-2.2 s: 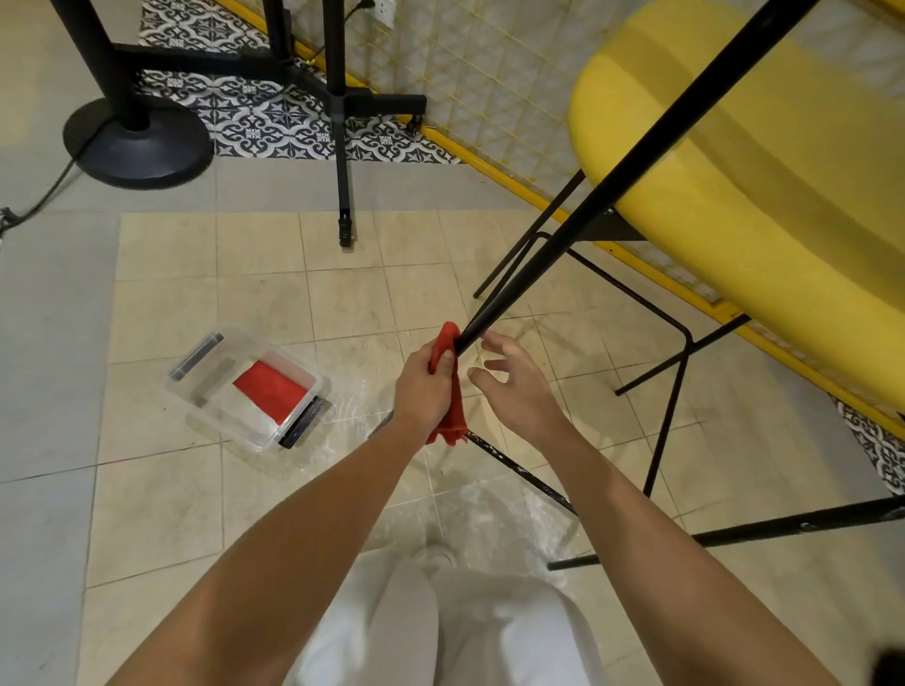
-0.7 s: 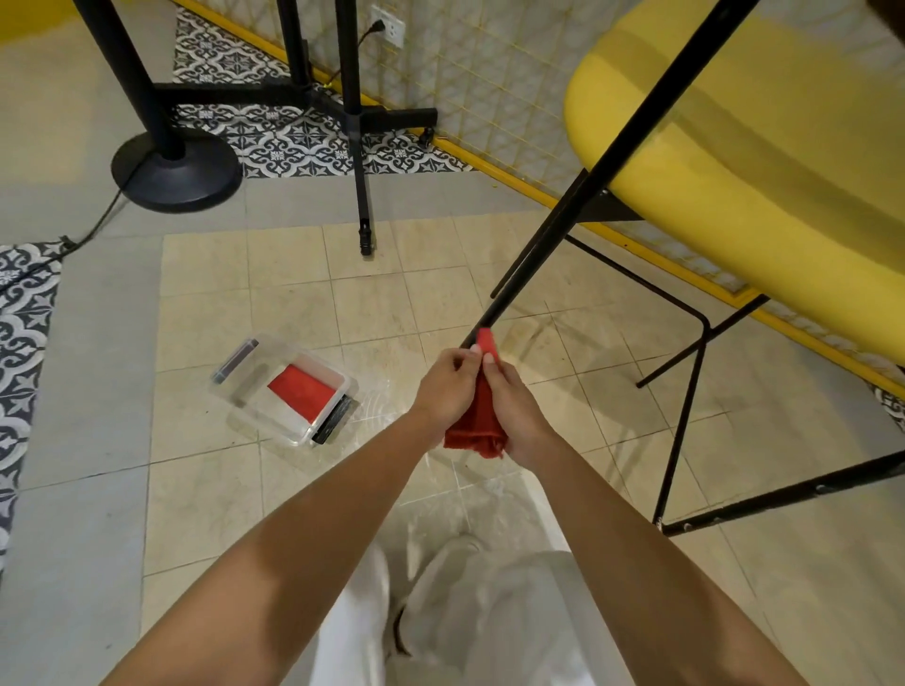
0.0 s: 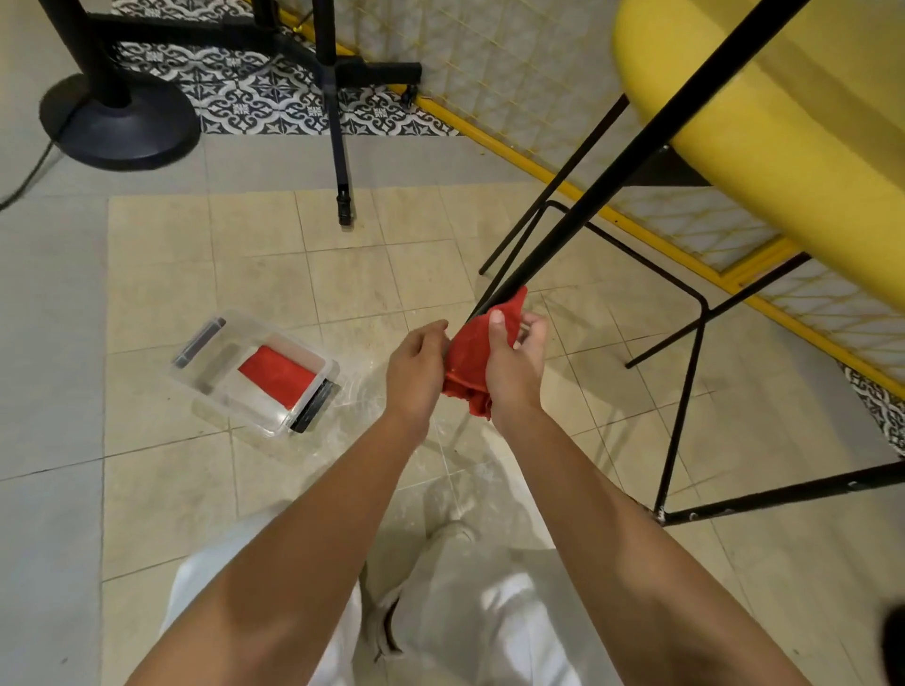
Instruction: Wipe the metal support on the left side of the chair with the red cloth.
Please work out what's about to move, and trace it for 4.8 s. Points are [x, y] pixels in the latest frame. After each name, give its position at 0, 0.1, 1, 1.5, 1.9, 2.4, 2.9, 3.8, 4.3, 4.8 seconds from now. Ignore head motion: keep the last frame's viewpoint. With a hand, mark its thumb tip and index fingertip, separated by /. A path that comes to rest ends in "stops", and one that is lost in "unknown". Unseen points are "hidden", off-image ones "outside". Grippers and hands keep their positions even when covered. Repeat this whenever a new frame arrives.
red cloth: [475, 354] [473, 366] [469, 360] [460, 372] [457, 383] [460, 389] [437, 394] [443, 384] [442, 381] [457, 361]
left hand: [435, 328]/[450, 322] [443, 322]/[452, 312] [437, 310]/[439, 305] [439, 313]/[438, 307] [445, 311]/[446, 305] [448, 314]/[444, 312] [462, 359]/[445, 344] [433, 350]/[434, 335] [431, 347]/[437, 336] [450, 324]/[460, 310]
right hand: [498, 310]/[506, 310] [485, 324]/[493, 324] [491, 319]/[503, 320] [479, 329]/[487, 331] [471, 356]/[467, 337] [468, 357]/[474, 348] [454, 392]/[444, 349] [492, 348]/[485, 336] [477, 342]/[466, 342] [499, 338]/[465, 344]

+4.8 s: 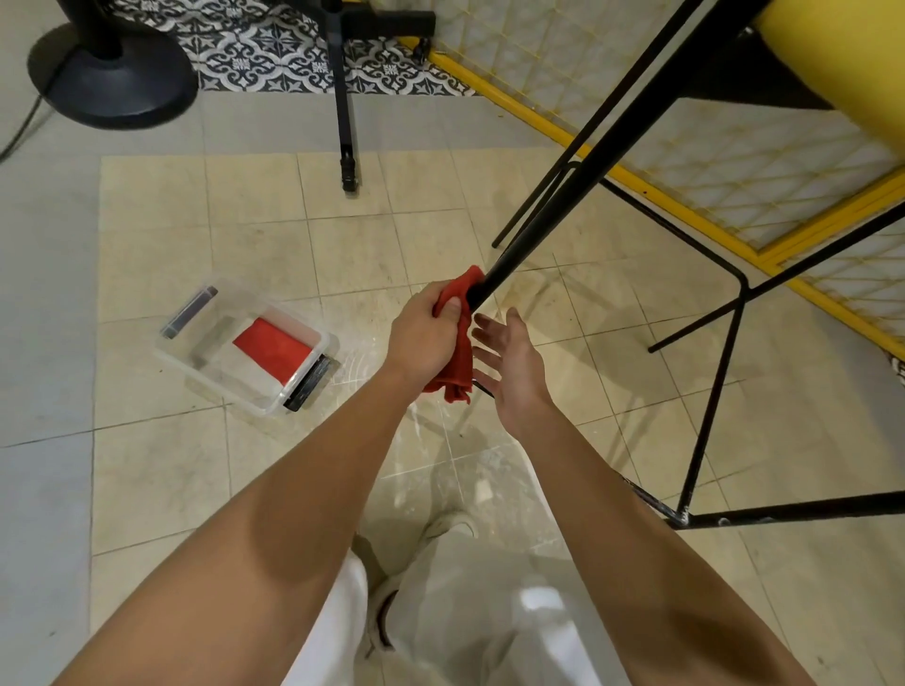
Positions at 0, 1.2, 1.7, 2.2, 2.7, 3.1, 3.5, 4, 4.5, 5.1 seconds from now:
red cloth: [458, 337] [473, 348] [518, 363] [478, 337] [473, 336] [484, 323] [463, 351] [456, 358] [451, 365] [419, 386]
left hand: [450, 293]/[463, 278] [471, 290]/[474, 297] [446, 272]/[462, 281] [447, 272]/[456, 276] [444, 270]/[455, 271] [448, 264]/[459, 270] [443, 266]/[457, 267] [412, 278]/[428, 286] [428, 292]/[439, 301] [427, 357]/[414, 348]
right hand: [507, 311]/[469, 317] [482, 316]/[466, 311] [516, 351]/[512, 322] [489, 311]/[485, 285] [470, 300]/[495, 284] [483, 283]/[503, 263] [457, 328]/[454, 305] [461, 340]/[442, 320] [451, 342]/[447, 323] [407, 385]/[420, 351]

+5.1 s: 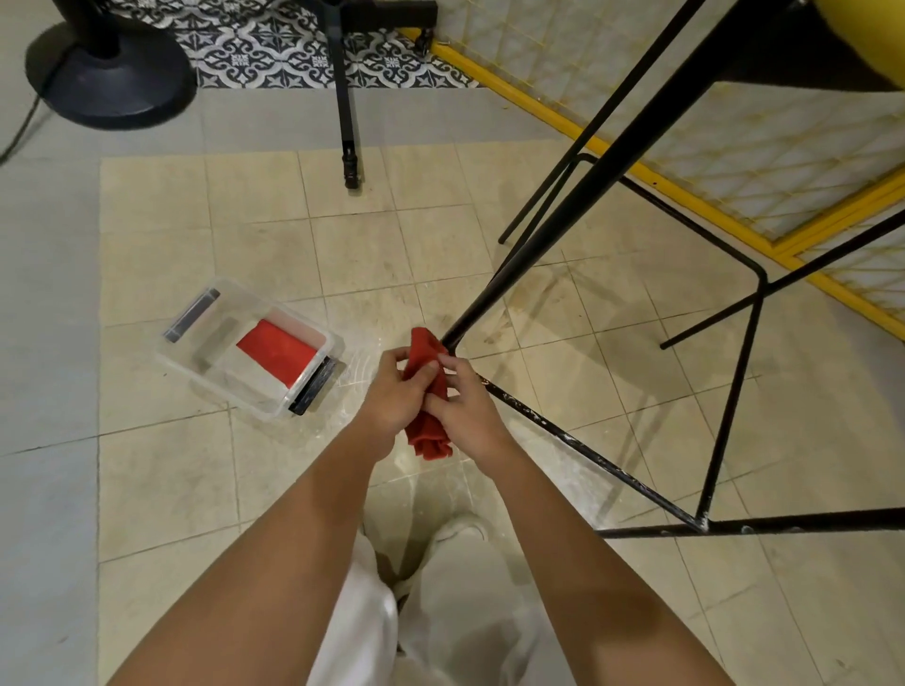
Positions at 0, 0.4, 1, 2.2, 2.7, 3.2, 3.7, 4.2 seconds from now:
red cloth: [427, 392] [414, 373] [423, 381] [404, 393] [397, 397] [402, 400] [402, 400] [391, 409]
left hand: [435, 361]/[421, 352] [410, 341]/[406, 325] [416, 354]/[424, 354] [405, 368]/[410, 365] [399, 373]/[403, 380] [402, 382]/[405, 373] [400, 379]/[405, 373] [389, 386]/[395, 387]
right hand: [415, 392]/[427, 355] [463, 364]/[461, 339] [443, 375]/[451, 345] [415, 381]/[426, 376] [428, 386]/[428, 379] [419, 379]/[414, 379] [423, 392]/[420, 388] [420, 397]/[415, 395]

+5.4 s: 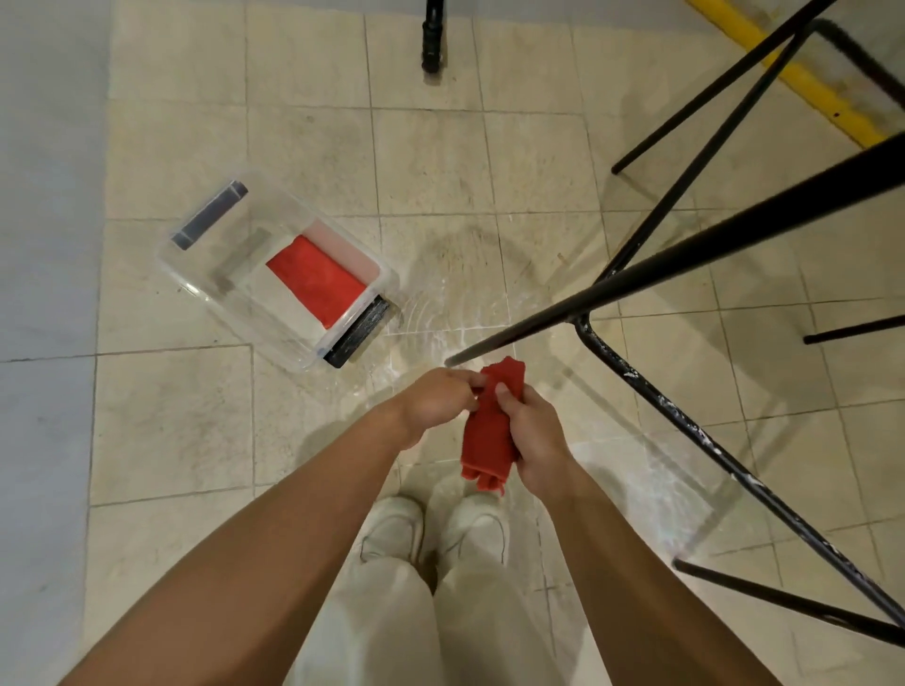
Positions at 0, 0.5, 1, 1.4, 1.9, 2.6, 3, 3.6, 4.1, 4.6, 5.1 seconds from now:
red cloth: [491, 424] [495, 387] [480, 387] [456, 393] [447, 398] [425, 396] [471, 383] [449, 384] [472, 384] [538, 427] [637, 343]
left hand: [476, 403]/[501, 384] [464, 362]/[472, 341] [446, 346]/[451, 330] [400, 349]/[404, 335] [435, 360]/[438, 349] [425, 353]/[417, 350] [465, 343]/[464, 338] [448, 348]/[451, 353] [486, 335]/[484, 330] [583, 353]/[565, 334] [647, 353]/[629, 317]
right hand: [498, 383]/[489, 382] [514, 344]/[502, 342] [500, 351]/[491, 353] [463, 358]/[463, 357] [461, 363]/[455, 364] [470, 388]/[468, 373] [501, 381]/[496, 371] [489, 361]/[480, 354] [515, 353]/[493, 352] [658, 390]/[599, 376] [841, 453]/[770, 442]

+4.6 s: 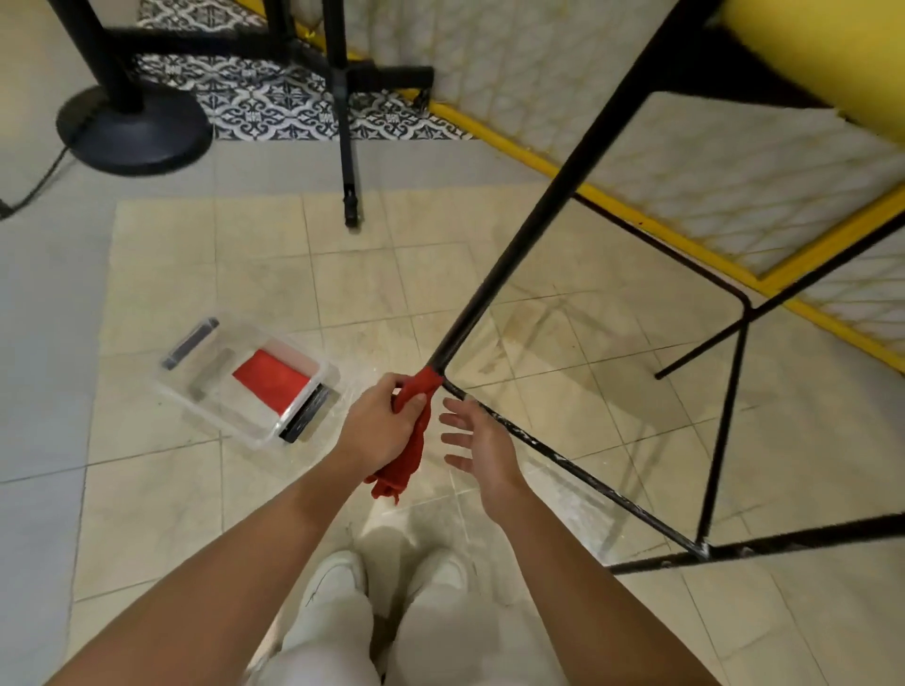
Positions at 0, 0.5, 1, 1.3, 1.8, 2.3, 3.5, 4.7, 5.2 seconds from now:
red cloth: [407, 436] [464, 381] [458, 387] [494, 405] [490, 407] [487, 401] [492, 367] [448, 349] [444, 352]
left hand: [422, 388]/[418, 381] [466, 385]/[459, 367] [460, 393]/[454, 376] [499, 410]/[499, 396] [494, 410]/[494, 392] [492, 405]/[488, 383] [480, 369]/[494, 351] [436, 352]/[421, 341] [422, 362]/[406, 341]
right hand: [463, 401]/[439, 401] [565, 421]/[535, 423] [562, 425]/[535, 422] [552, 428]/[530, 425] [557, 415]/[547, 404] [531, 438]/[544, 414] [487, 366]/[512, 337] [457, 367]/[445, 350] [450, 366]/[438, 349]

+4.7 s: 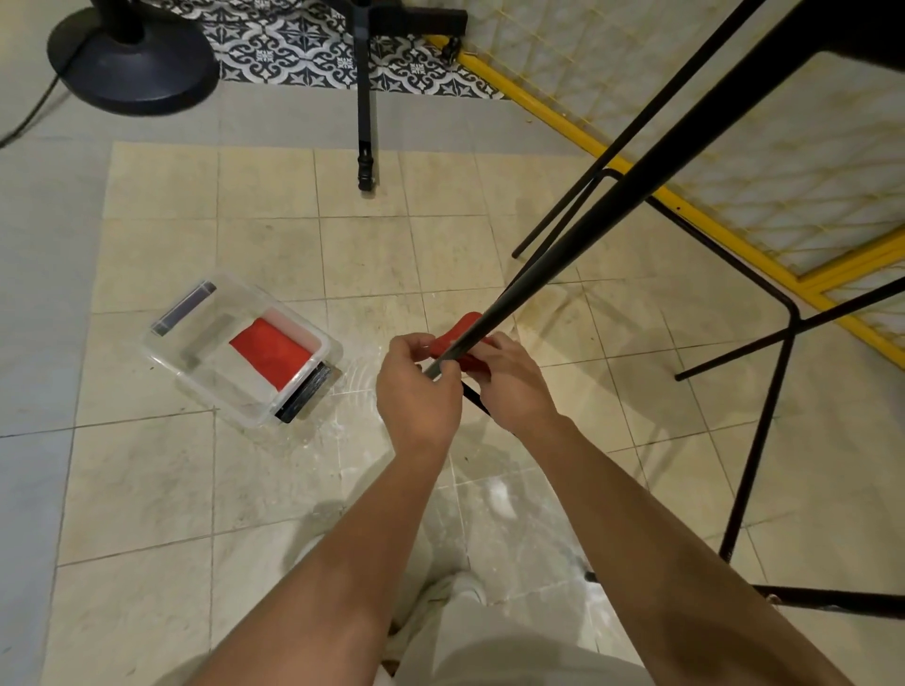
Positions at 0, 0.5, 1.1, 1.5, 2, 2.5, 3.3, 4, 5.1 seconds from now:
red cloth: [464, 344] [459, 347] [471, 365] [456, 400] [461, 385] [485, 379] [486, 389] [527, 418] [548, 444]
left hand: [451, 351]/[435, 338] [434, 360]/[418, 334] [422, 357]/[410, 331] [420, 366]/[409, 339] [420, 368]/[408, 341] [423, 370]/[412, 344] [485, 413]/[482, 395] [544, 429]/[537, 409] [542, 463]/[553, 420]
right hand: [472, 365]/[460, 343] [465, 363]/[452, 343] [464, 379]/[457, 354] [476, 423]/[449, 395] [476, 410]/[455, 374] [490, 394]/[491, 355] [475, 420]/[472, 386] [580, 459]/[596, 400] [620, 532]/[630, 479]

